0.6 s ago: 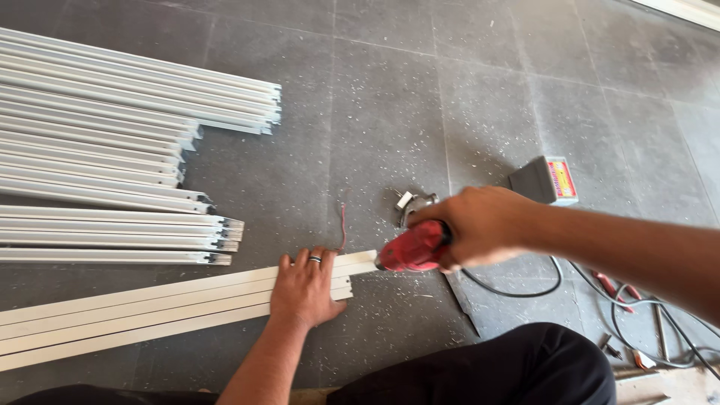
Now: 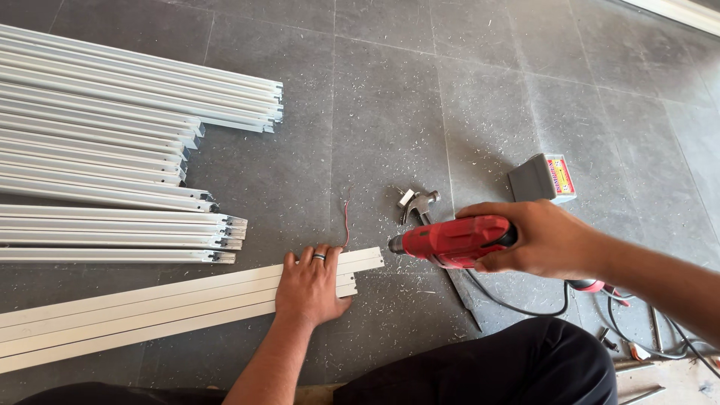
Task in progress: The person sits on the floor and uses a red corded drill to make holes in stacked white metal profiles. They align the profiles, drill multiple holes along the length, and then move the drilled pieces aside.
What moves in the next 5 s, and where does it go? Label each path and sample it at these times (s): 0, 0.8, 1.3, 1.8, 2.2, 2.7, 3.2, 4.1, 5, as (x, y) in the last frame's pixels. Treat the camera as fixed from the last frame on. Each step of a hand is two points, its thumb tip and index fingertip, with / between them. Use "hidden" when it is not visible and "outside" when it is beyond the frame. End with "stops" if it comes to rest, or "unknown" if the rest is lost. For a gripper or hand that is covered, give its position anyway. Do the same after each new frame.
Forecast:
red corded drill: (459, 242) (442, 242) (438, 237) (441, 232) (432, 231) (446, 242) (433, 242) (435, 246) (429, 239)
right hand: (471, 271)/(457, 215) (455, 270)/(439, 217) (452, 262)/(435, 211) (425, 245)/(421, 218) (409, 231)/(416, 224) (429, 254)/(433, 230) (428, 262)/(428, 225) (442, 275)/(427, 225) (452, 268)/(416, 223)

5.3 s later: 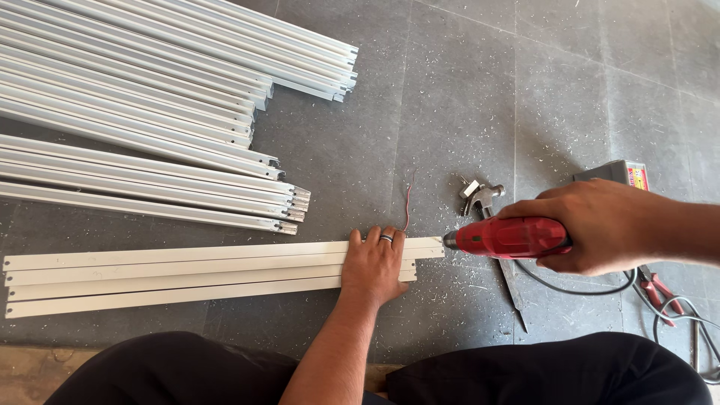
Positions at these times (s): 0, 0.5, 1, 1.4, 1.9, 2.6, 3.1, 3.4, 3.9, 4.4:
red corded drill: (513, 237) (501, 240) (524, 238) (619, 202) (532, 227) (520, 218) (529, 226) (562, 251) (540, 251) (504, 233)
bunch of white metal profiles: (221, 272) (223, 268) (220, 266) (234, 261) (252, 255) (232, 255) (226, 256) (233, 254) (221, 260) (223, 259)
left hand: (401, 290)/(394, 236) (404, 290)/(395, 234) (404, 291)/(394, 233) (407, 285)/(396, 225) (424, 253)/(410, 220) (417, 232)/(407, 232) (425, 245)/(410, 229) (425, 261)/(420, 233) stops
right hand: (546, 267)/(500, 217) (533, 267)/(485, 225) (554, 269)/(518, 217) (624, 233)/(630, 186) (545, 235)/(533, 213) (534, 226)/(516, 215) (539, 236)/(527, 216) (567, 273)/(551, 225) (542, 273)/(529, 225) (509, 264)/(494, 214)

